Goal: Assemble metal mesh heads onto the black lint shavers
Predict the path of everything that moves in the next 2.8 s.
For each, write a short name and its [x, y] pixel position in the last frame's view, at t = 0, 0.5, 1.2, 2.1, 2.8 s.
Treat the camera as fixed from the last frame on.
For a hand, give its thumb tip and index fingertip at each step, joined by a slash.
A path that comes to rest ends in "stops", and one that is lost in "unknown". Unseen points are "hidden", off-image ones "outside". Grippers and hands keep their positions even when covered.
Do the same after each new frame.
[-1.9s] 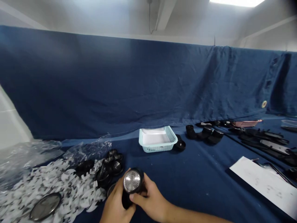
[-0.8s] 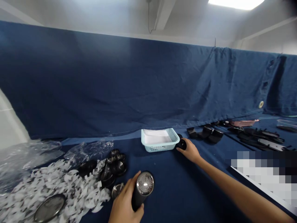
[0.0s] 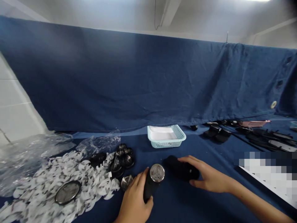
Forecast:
black lint shaver body: [182, 168] [193, 175] [190, 173] [193, 181] [193, 190]
left hand: [145, 194]/[148, 169] [151, 193]/[150, 171] [151, 189]/[150, 171] [154, 188]/[156, 178] [160, 179]/[156, 158]
right hand: [194, 180]/[179, 159] [202, 166]/[189, 152] [188, 181]/[182, 158] [188, 186]/[190, 176] [182, 179]/[183, 166]

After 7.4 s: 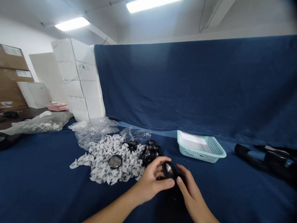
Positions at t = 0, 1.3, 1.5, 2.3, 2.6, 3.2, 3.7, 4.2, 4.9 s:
black lint shaver body: [175, 192] [180, 192] [181, 192] [180, 195] [180, 196] [175, 196] [176, 207] stops
round metal mesh head: [168, 170] [170, 187] [169, 185] [167, 185] [168, 187] [163, 175] [130, 143] [106, 138] [118, 141]
left hand: [174, 188]/[171, 164] [174, 203]/[173, 176] [174, 203]/[171, 174] [175, 207]/[171, 178] [175, 207]/[171, 176] [167, 185]/[163, 163] [137, 145]/[135, 135] [112, 135]/[110, 131] [121, 139]/[120, 135]

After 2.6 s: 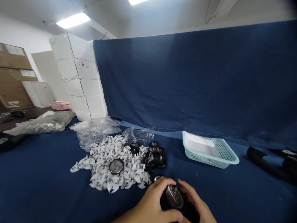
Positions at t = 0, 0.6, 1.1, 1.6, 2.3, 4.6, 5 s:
black lint shaver body: [187, 208] [182, 207] outside stops
round metal mesh head: [174, 196] [167, 184] [132, 147] [105, 142] [118, 145] hidden hidden
white plastic blade rotor: hidden hidden hidden hidden hidden [216, 182] [189, 184]
left hand: [182, 222]/[177, 185] [172, 197]/[168, 171] [138, 150]/[137, 138] [112, 138]/[109, 134] [121, 144]/[121, 139] [174, 178]/[172, 170] [180, 186]/[180, 170]
right hand: [179, 214]/[178, 183] [181, 210]/[180, 182] [188, 183]/[186, 170] [130, 163]/[132, 159] [128, 150]/[129, 147] [221, 182]/[219, 184] [191, 179]/[192, 184]

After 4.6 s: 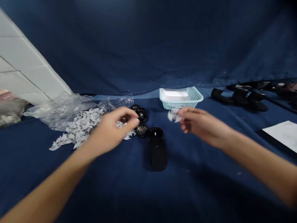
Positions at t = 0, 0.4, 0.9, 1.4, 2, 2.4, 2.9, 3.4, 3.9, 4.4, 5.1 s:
black lint shaver body: [158, 149] [158, 149] [158, 149] [158, 149] [158, 149] [158, 149] [159, 155] [153, 144] [153, 143] [153, 145] [154, 146]
white plastic blade rotor: [174, 115] [157, 125] [152, 132] [151, 134] [150, 136] [150, 137] [152, 139] [151, 134] stops
left hand: [140, 122]/[139, 118] [151, 129]/[150, 119] [147, 127]/[150, 131] [146, 127]/[149, 133] [146, 129]/[149, 135] [147, 131]/[150, 130] [156, 152]/[153, 125] [153, 144]/[147, 119] [153, 144]/[147, 119] stops
right hand: [178, 113]/[177, 116] [158, 121]/[160, 125] [154, 125]/[153, 129] [153, 130]/[152, 131] [154, 132]/[152, 134] [155, 135]/[152, 137] [158, 136]/[154, 137] [164, 136]/[157, 143] [162, 126]/[152, 122] [157, 129]/[150, 126] [162, 123]/[155, 129]

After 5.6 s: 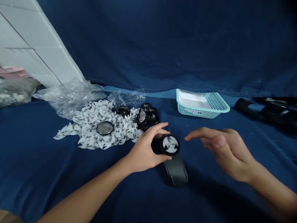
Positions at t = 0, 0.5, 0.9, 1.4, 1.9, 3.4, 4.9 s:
black lint shaver body: [173, 160] [173, 162] [173, 161] [173, 162] [180, 175] [177, 173] [177, 172]
round metal mesh head: [105, 128] [105, 128] [105, 128] [105, 128] [105, 128] [179, 144] [176, 148]
white plastic blade rotor: [170, 144] [171, 146] [170, 145] [171, 146] [175, 152] [173, 151] hidden
left hand: [171, 160]/[168, 124] [172, 160]/[169, 126] [171, 160]/[169, 126] [171, 161]/[169, 126] [177, 167]/[179, 142] [174, 165]/[178, 136] [174, 164]/[170, 133]
right hand: [207, 136]/[185, 141] [207, 135]/[185, 139] [198, 134]/[198, 152] [225, 132]/[188, 139] [156, 129]/[156, 134] [185, 153]/[174, 144] [182, 158]/[173, 149]

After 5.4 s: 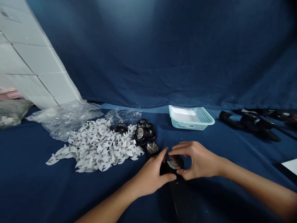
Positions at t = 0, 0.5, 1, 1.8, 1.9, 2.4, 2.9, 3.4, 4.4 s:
right hand: [182, 171]/[170, 163] [184, 171]/[164, 151] [184, 171]/[164, 150] [183, 171]/[164, 150] [182, 172]/[165, 148] [182, 173]/[170, 145] [180, 173]/[171, 147] [177, 171]/[174, 151] [179, 179]/[167, 139]

